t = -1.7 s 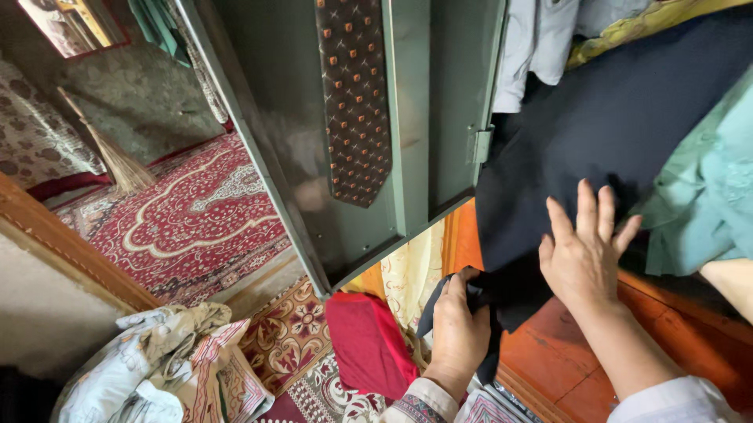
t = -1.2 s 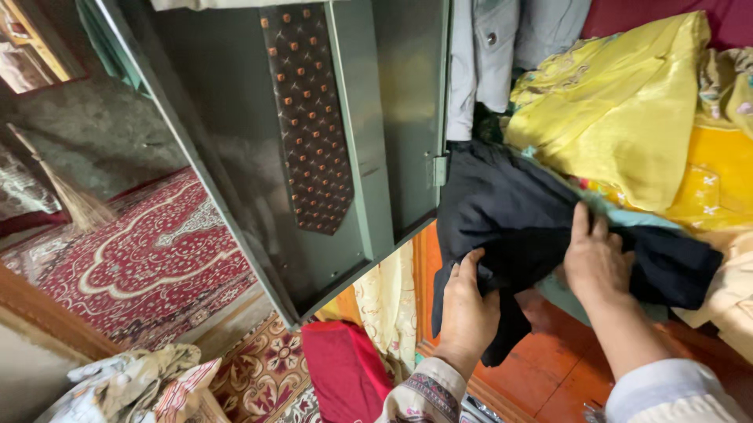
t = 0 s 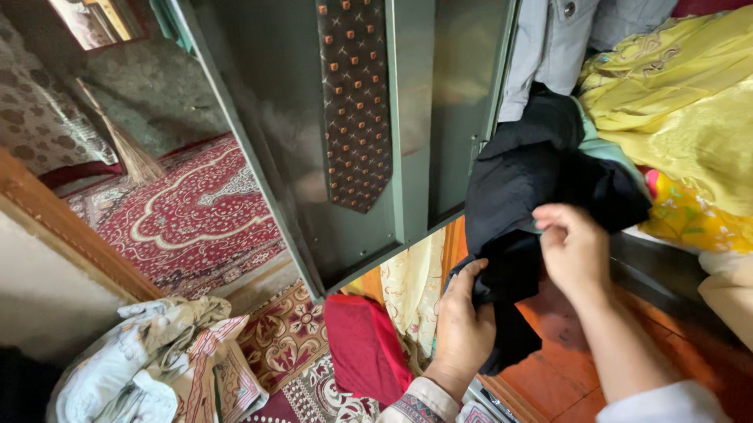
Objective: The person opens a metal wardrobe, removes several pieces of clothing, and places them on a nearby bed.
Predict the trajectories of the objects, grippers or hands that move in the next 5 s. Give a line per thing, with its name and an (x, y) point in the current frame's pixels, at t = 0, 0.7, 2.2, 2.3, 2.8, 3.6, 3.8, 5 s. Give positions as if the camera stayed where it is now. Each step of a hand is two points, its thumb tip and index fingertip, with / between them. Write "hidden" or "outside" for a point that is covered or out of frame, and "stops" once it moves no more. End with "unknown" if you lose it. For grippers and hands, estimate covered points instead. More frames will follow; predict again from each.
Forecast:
small black cloth: (506, 329) (377, 363) hidden hidden hidden hidden hidden hidden
left hand: (481, 304)/(483, 261) (335, 372)/(317, 335) unknown
right hand: (555, 225)/(543, 209) (406, 322)/(398, 306) outside outside unknown

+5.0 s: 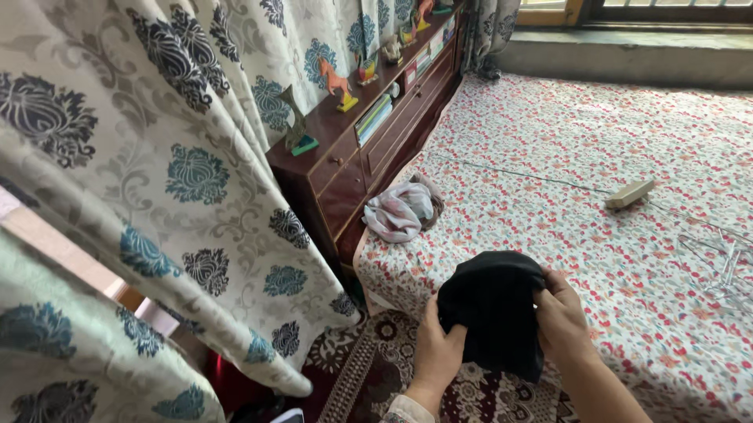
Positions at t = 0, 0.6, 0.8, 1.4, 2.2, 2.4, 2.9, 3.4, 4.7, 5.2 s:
small black cloth: (494, 313) (451, 213) (450, 198) (437, 191) (446, 181) (446, 181) (446, 181) (446, 181) hidden hidden
left hand: (462, 321)/(447, 291) (427, 222)/(413, 207) (428, 210)/(416, 197) (425, 213)/(418, 205) (443, 137)/(437, 123) (448, 132)/(447, 113) (462, 142)/(468, 117) (507, 174)/(528, 148) outside outside
right hand: (531, 283)/(522, 267) (478, 202)/(474, 193) (474, 191)/(472, 184) (449, 195)/(447, 197) (479, 142)/(484, 131) (493, 137)/(501, 126) (527, 164)/(545, 152) (574, 223)/(606, 218) outside outside

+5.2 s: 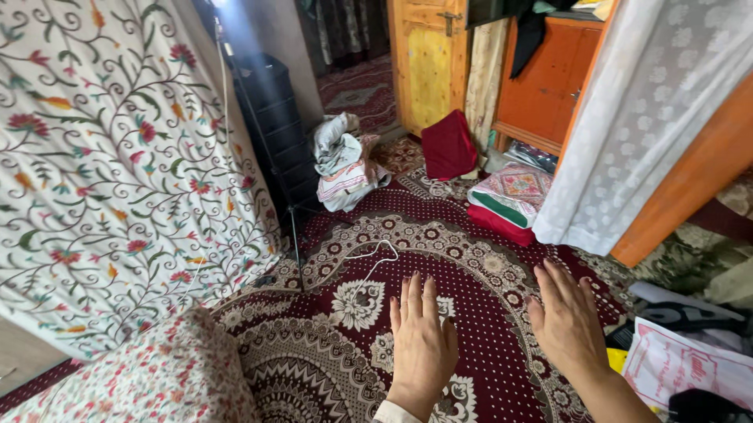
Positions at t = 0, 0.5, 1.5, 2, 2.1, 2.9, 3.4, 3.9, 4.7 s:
black trousers: (527, 33) (527, 33) (527, 33) (527, 33) (527, 33) (527, 33) (527, 33) (527, 33) outside
left hand: (442, 317)/(422, 277) (467, 254)/(455, 223) (510, 132)/(503, 112) (514, 97)/(509, 78) (516, 91)/(511, 73) (531, 53)/(528, 38) (525, 31)/(523, 16) (533, 13)/outside outside
right hand: (531, 301)/(543, 266) (545, 247)/(561, 221) (555, 132)/(567, 112) (542, 101)/(552, 83) (543, 99)/(553, 81) (544, 58)/(551, 43) (540, 34)/(546, 21) (551, 16)/(553, 4) outside

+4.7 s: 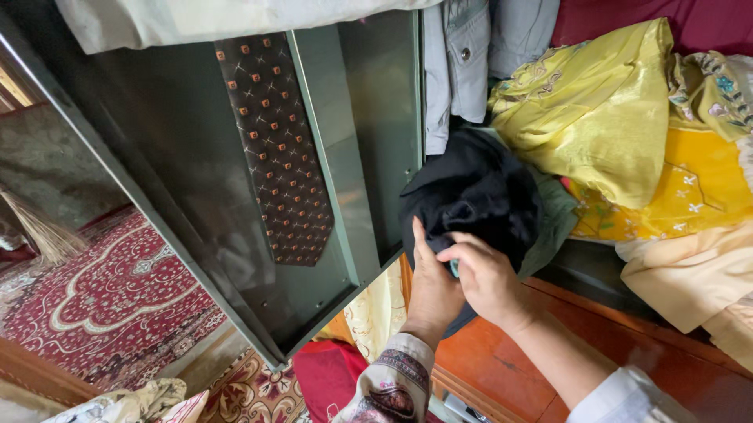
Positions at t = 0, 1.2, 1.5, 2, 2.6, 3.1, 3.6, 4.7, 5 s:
black trousers: (473, 206) (458, 237) (465, 249) (450, 253) (473, 297) (469, 284) (490, 287) (467, 347) (460, 354)
mint green garment: (551, 217) (530, 188) (525, 175) (520, 192) (509, 197) (505, 205) (512, 195) (490, 189) (485, 198)
left hand: (470, 267)/(410, 220) (420, 285)/(417, 275) (443, 300)/(434, 294) (389, 283)/(398, 275) (477, 324)/(476, 324) (467, 263)/(415, 253) (465, 241)/(459, 246) (435, 285)/(431, 296) (435, 289)/(428, 309)
right hand: (463, 256)/(448, 250) (591, 190)/(589, 180) (516, 224)/(504, 207) (534, 230)/(520, 211) (494, 231)/(512, 202) (521, 209)/(522, 212) (549, 199)/(546, 193) (501, 209)/(504, 191) (470, 273)/(450, 250)

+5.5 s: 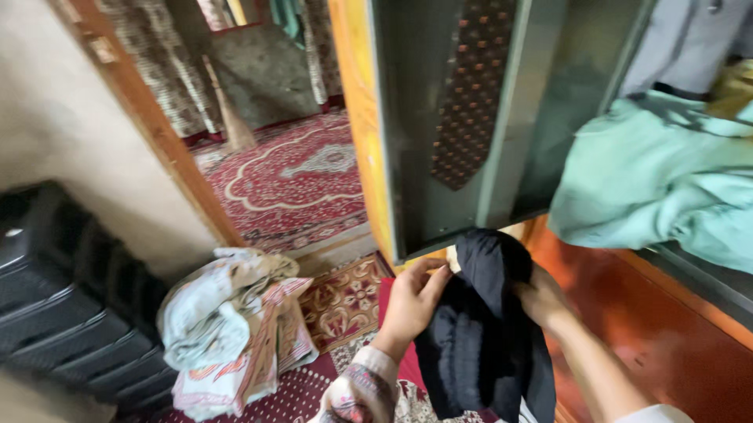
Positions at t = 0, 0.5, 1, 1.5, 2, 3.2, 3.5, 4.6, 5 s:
black trousers: (485, 323) (365, 352) outside outside outside hidden hidden hidden hidden
left hand: (446, 269)/(450, 266) (318, 388)/(307, 336) outside outside outside unknown
right hand: (516, 281)/(513, 261) (366, 317)/(349, 300) outside outside outside unknown

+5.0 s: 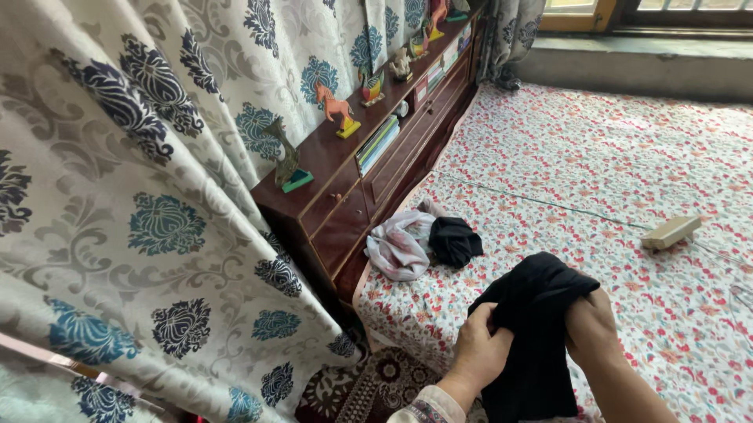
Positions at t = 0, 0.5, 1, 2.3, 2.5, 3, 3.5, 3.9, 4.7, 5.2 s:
black trousers: (532, 329) (513, 235) (474, 170) (439, 216) (439, 216) (439, 216) (439, 216) hidden hidden hidden
left hand: (507, 325)/(503, 308) (484, 238)/(470, 223) (439, 197)/(433, 188) (491, 172)/(502, 143) (526, 183)/(543, 151) (640, 277)/(679, 242) outside outside unknown
right hand: (556, 278)/(545, 275) (529, 194)/(521, 187) (477, 144)/(474, 133) (542, 185)/(559, 159) (584, 212)/(609, 183) (736, 362)/outside outside outside unknown

